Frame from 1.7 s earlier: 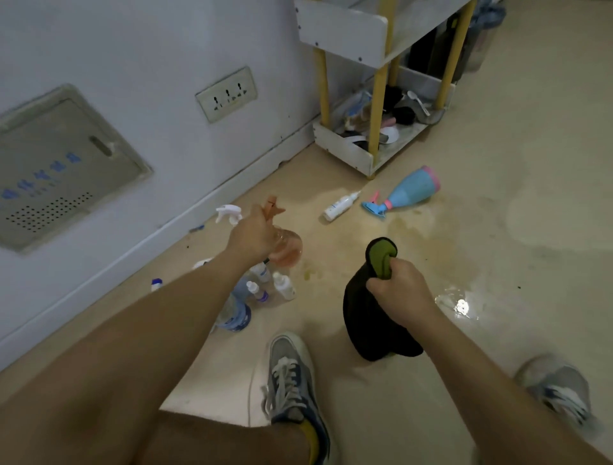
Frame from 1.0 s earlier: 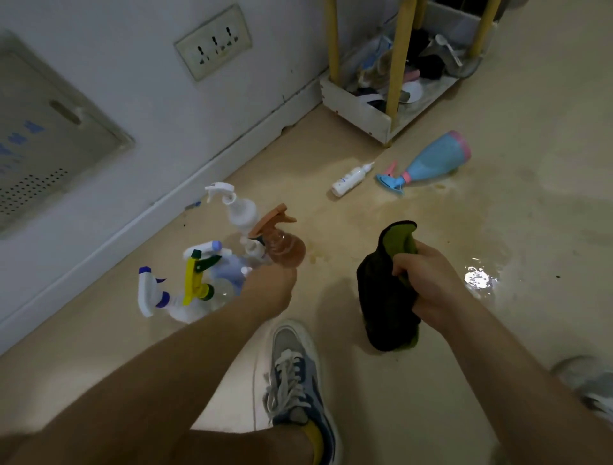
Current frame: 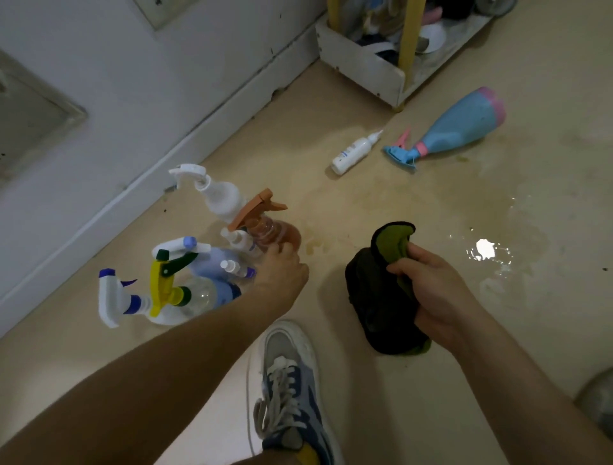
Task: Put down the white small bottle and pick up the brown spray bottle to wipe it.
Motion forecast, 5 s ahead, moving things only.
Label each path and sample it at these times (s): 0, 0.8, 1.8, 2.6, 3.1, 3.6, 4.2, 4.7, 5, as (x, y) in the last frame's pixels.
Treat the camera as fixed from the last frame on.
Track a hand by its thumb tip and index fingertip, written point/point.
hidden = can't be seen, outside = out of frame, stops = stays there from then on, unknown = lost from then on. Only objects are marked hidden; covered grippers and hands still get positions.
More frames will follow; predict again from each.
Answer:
green and black cloth: (383, 292) (429, 255) outside hidden outside outside outside outside outside
slim white mist bottle: (354, 154) (374, 148) hidden hidden hidden hidden hidden hidden hidden
left hand: (286, 272)/(289, 265) (370, 174)/(353, 182) unknown
right hand: (388, 269)/(375, 248) (453, 217)/(445, 192) outside unknown

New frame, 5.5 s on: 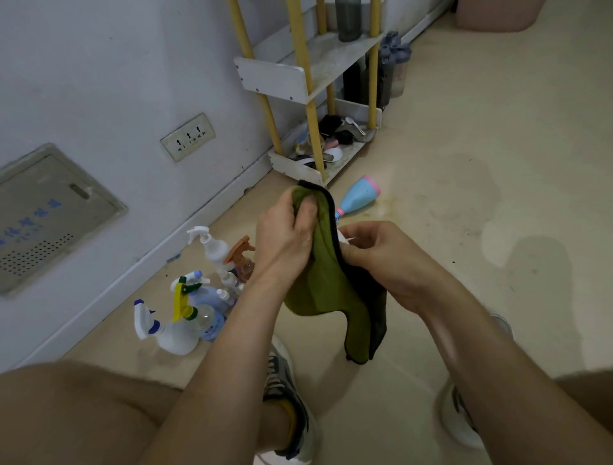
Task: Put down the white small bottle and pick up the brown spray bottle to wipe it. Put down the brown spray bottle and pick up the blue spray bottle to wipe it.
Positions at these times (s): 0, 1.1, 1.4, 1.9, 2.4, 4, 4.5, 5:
green and black cloth: (332, 276) (342, 289) (341, 285) (320, 299) (317, 293) hidden hidden (331, 268)
slim white mist bottle: (342, 238) (357, 211) (354, 224) (336, 253) (324, 255) (240, 318) stops
left hand: (307, 191)/(318, 203) (358, 236)/(345, 195) (312, 216)/(332, 211) (329, 217)/(317, 209) (291, 225)/(297, 212) unknown
right hand: (330, 242)/(322, 242) (370, 197)/(352, 205) (367, 203)/(351, 205) (330, 257)/(334, 247) (320, 234)/(308, 241) (239, 319)/(238, 313) (265, 280)/(268, 282) (336, 252)/(331, 248)

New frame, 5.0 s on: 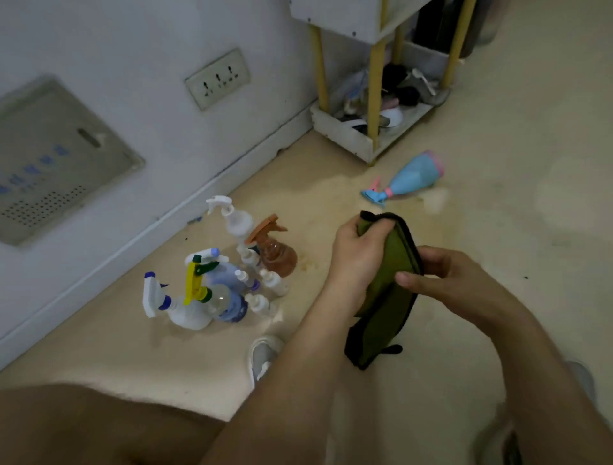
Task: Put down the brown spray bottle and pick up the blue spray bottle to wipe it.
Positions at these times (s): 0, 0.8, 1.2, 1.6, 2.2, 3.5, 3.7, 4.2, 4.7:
green and black cloth: (385, 288) (435, 265) (429, 240) (464, 185) (526, 274) outside (434, 358) (461, 324) (407, 326)
blue and pink spray bottle: (412, 177) (414, 175) (422, 183) (435, 131) (471, 151) (521, 248) (501, 235) (481, 150) (467, 132)
left hand: (394, 218)/(398, 225) (411, 196)/(395, 184) (428, 205)/(410, 207) (435, 185)/(424, 193) (457, 231)/(455, 227) (439, 125)/(489, 207) (416, 226)/(435, 223) (541, 196)/(455, 109) (520, 171)/(429, 71)
right hand: (397, 271)/(388, 258) (460, 223)/(451, 229) (453, 210)/(457, 173) (457, 153)/(583, 76) (543, 37)/outside outside/(541, 223) (601, 238)/(499, 198) (552, 148)/(478, 131) (536, 92)/(496, 122)

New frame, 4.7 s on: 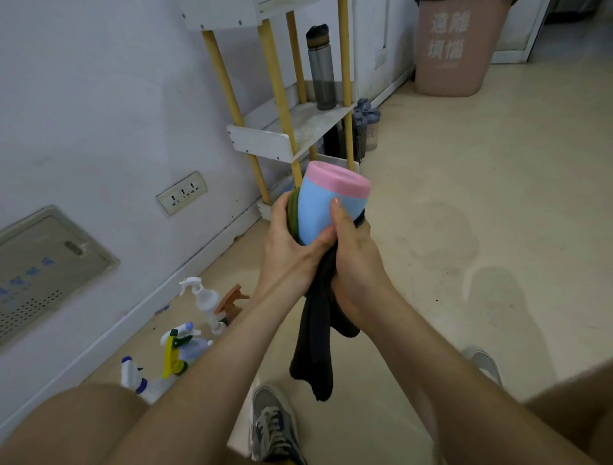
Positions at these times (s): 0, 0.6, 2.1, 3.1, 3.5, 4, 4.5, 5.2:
green and black cloth: (318, 312) (365, 305) (352, 318) (375, 258) (356, 313) (376, 301) (398, 285) (396, 292)
blue and pink spray bottle: (329, 211) (318, 245) (323, 235) (324, 206) (361, 238) (347, 262) (338, 284) (329, 280)
left hand: (341, 224)/(299, 190) (324, 211)/(305, 203) (343, 272)/(318, 219) (310, 214)/(316, 214) (330, 230)/(331, 235) (362, 235)/(358, 234) (344, 263)/(352, 263) (339, 266)/(334, 250)
right hand: (328, 197)/(337, 205) (307, 274)/(319, 208) (336, 207)/(316, 215) (328, 211)/(326, 191) (383, 205)/(385, 195) (375, 190)/(388, 167) (392, 184)/(398, 213) (391, 183)/(382, 219)

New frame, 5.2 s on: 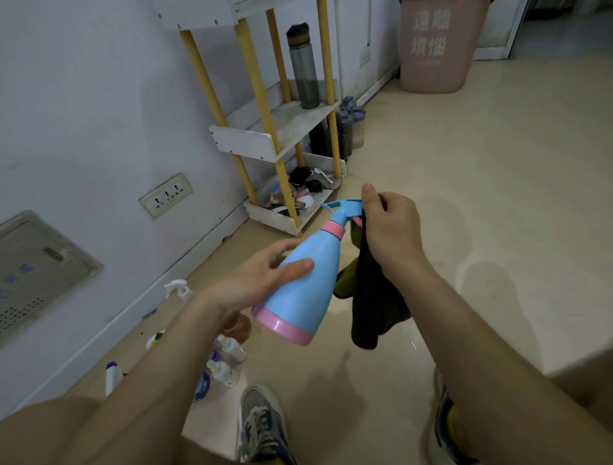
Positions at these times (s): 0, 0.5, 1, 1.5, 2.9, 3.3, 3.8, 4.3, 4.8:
green and black cloth: (374, 288) (363, 304) (339, 296) (335, 321) (342, 316) (333, 312) (351, 324) (330, 314) (339, 324)
blue and pink spray bottle: (306, 278) (306, 273) (299, 250) (299, 245) (317, 218) (317, 231) (330, 230) (326, 238) (299, 257)
left hand: (314, 263)/(312, 248) (321, 288)/(300, 245) (306, 248)/(309, 237) (305, 229)/(298, 216) (329, 211)/(318, 194) (316, 209)/(311, 197) (348, 246)/(328, 204) (312, 221)/(310, 206) (299, 223)/(308, 229)
right hand: (366, 180)/(358, 215) (377, 202)/(358, 216) (318, 218)/(314, 197) (316, 222)/(316, 204) (324, 206)/(331, 186) (301, 215)/(319, 195) (307, 217)/(330, 205) (340, 205)/(330, 206) (309, 203)/(298, 206)

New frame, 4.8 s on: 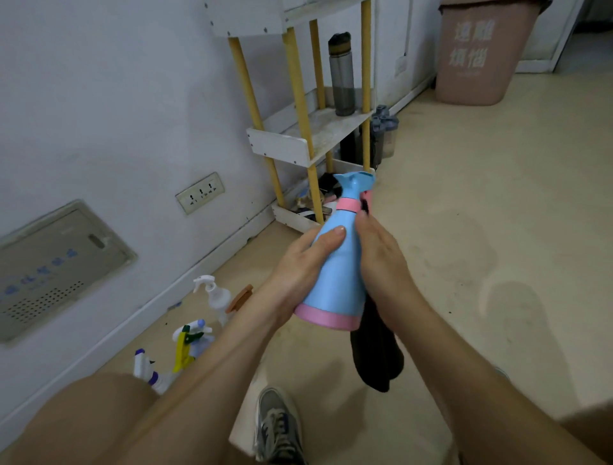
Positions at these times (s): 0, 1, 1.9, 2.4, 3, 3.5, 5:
green and black cloth: (374, 336) (345, 320) (387, 258) (361, 314) (379, 267) (366, 337) (401, 248)
blue and pink spray bottle: (337, 264) (304, 230) (302, 213) (322, 235) (355, 266) (341, 267) (355, 300)
left hand: (340, 230)/(347, 237) (286, 194)/(301, 208) (297, 193)/(282, 197) (328, 212)/(317, 197) (368, 290)/(338, 172) (347, 240)/(344, 202) (359, 253)/(365, 249)
right hand: (352, 211)/(338, 213) (311, 253)/(324, 217) (313, 240)/(338, 201) (350, 197)/(351, 236) (351, 235)/(344, 206) (359, 225)/(342, 219) (348, 203)/(330, 201)

